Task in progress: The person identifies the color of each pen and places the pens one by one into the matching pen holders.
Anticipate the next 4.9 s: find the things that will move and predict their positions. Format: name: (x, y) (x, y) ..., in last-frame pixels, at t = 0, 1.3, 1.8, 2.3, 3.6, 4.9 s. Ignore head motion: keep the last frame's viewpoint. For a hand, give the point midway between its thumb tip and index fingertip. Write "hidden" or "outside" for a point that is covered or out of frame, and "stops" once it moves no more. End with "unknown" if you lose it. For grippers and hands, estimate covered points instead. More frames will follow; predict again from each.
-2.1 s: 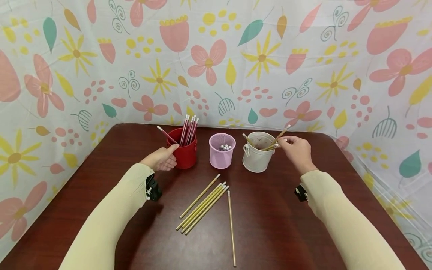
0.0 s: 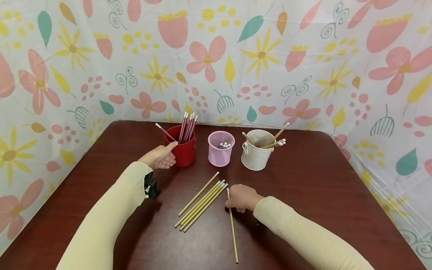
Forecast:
gold pencil with white tip: (232, 225) (247, 171) (262, 128) (298, 118) (275, 141) (268, 146)
right hand: (239, 206) (249, 161) (275, 122) (312, 113) (291, 137) (266, 163)

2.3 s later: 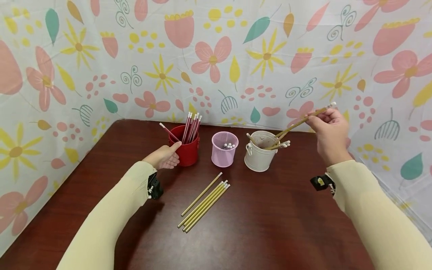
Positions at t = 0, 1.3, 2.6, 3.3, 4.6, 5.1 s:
gold pencil with white tip: (304, 120) (280, 143) (272, 147) stops
gold pencil with white tip: (208, 208) (208, 208) (208, 208) (208, 208) (224, 217) (237, 197)
right hand: (319, 115) (296, 139) (270, 165) (236, 198) (236, 195) (238, 174)

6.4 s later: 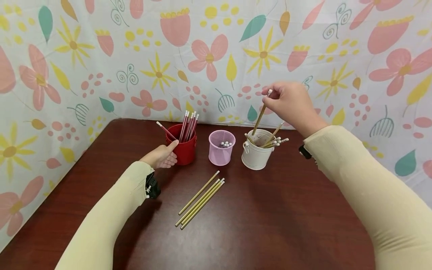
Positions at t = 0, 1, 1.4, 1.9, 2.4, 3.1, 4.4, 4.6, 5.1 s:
gold pencil with white tip: (261, 116) (257, 138) hidden hidden hidden hidden hidden hidden hidden
gold pencil with white tip: (203, 205) (203, 205) (203, 205) (203, 205) (203, 205) (209, 214) (238, 182) (241, 173) (260, 117)
right hand: (271, 99) (260, 137) (262, 138) (242, 160) (227, 187) (229, 192) (240, 154) (244, 143) (274, 92)

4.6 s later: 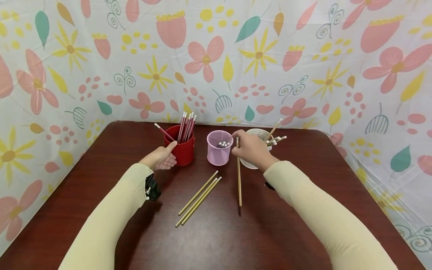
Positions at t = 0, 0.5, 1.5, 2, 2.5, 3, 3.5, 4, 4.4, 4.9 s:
gold pencil with white tip: (239, 172) (256, 117) (285, 117) (277, 126) (270, 135) stops
right hand: (242, 142) (269, 92) (313, 94) (298, 111) (286, 124) (284, 129) (285, 132) (296, 140) (265, 156) (225, 183)

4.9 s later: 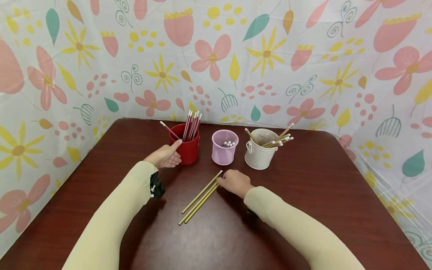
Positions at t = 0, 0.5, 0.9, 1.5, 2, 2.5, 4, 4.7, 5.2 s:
gold pencil with white tip: (205, 200) (205, 201) (231, 216) (234, 206) (248, 185) (257, 137) (280, 136) (275, 140) (277, 139)
right hand: (230, 184) (230, 186) (236, 189) (242, 181) (255, 160) (274, 121) (299, 128) (294, 130) (298, 136)

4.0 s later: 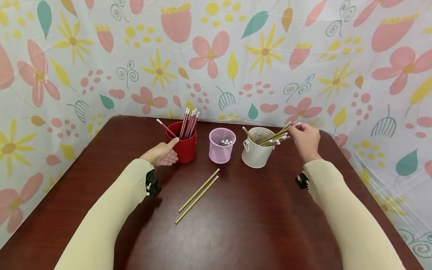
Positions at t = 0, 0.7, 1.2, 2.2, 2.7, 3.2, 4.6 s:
gold pencil with white tip: (197, 200) (197, 200) (197, 200) (197, 201) (197, 208) (229, 209) (240, 167)
right hand: (296, 127) (291, 129) (295, 135) (219, 190) (220, 191) (225, 195) (237, 159)

